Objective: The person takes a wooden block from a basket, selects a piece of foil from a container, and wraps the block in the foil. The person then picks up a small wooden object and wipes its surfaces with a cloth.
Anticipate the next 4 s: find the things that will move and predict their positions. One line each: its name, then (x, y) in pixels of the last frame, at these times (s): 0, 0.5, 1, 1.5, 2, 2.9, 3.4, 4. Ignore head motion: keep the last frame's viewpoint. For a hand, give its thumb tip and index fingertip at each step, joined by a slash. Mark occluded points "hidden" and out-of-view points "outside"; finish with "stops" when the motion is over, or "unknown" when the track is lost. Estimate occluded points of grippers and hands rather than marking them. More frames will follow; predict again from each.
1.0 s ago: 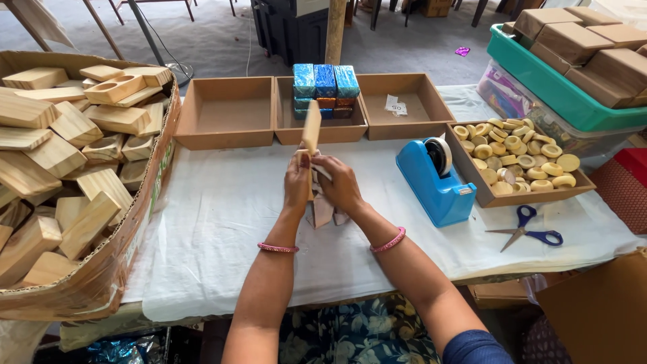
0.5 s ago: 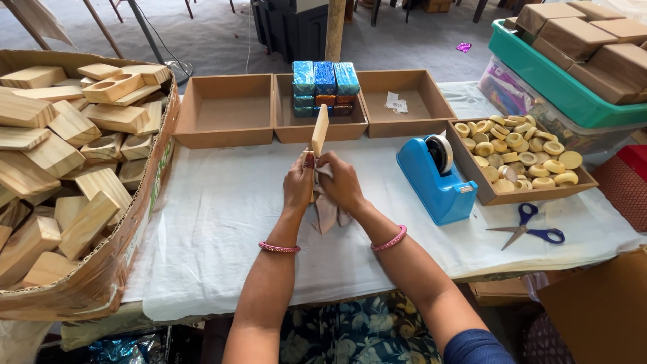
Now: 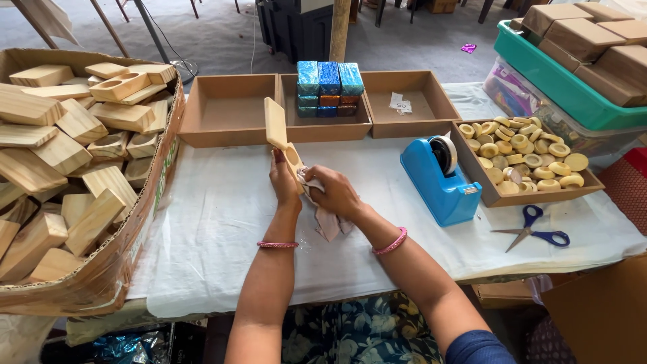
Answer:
wooden box with swivel lid: (284, 147) (289, 145) (276, 153) (302, 155) (290, 160) (313, 154) (287, 149) (286, 147)
pale pink cloth: (327, 210) (321, 208) (317, 212) (324, 203) (329, 185) (326, 202) (320, 194) (318, 199)
left hand: (275, 152)/(286, 146) (278, 153)/(291, 148) (267, 158)/(287, 152) (311, 160)/(307, 156) (307, 160)/(309, 157) (317, 173)/(311, 155) (304, 164)/(295, 146) (283, 152)/(282, 140)
right hand: (312, 189)/(310, 177) (315, 183)/(314, 173) (304, 200)/(289, 184) (316, 171)/(318, 145) (319, 176)/(318, 162) (325, 179)/(315, 164) (318, 175)/(312, 153) (303, 183)/(308, 151)

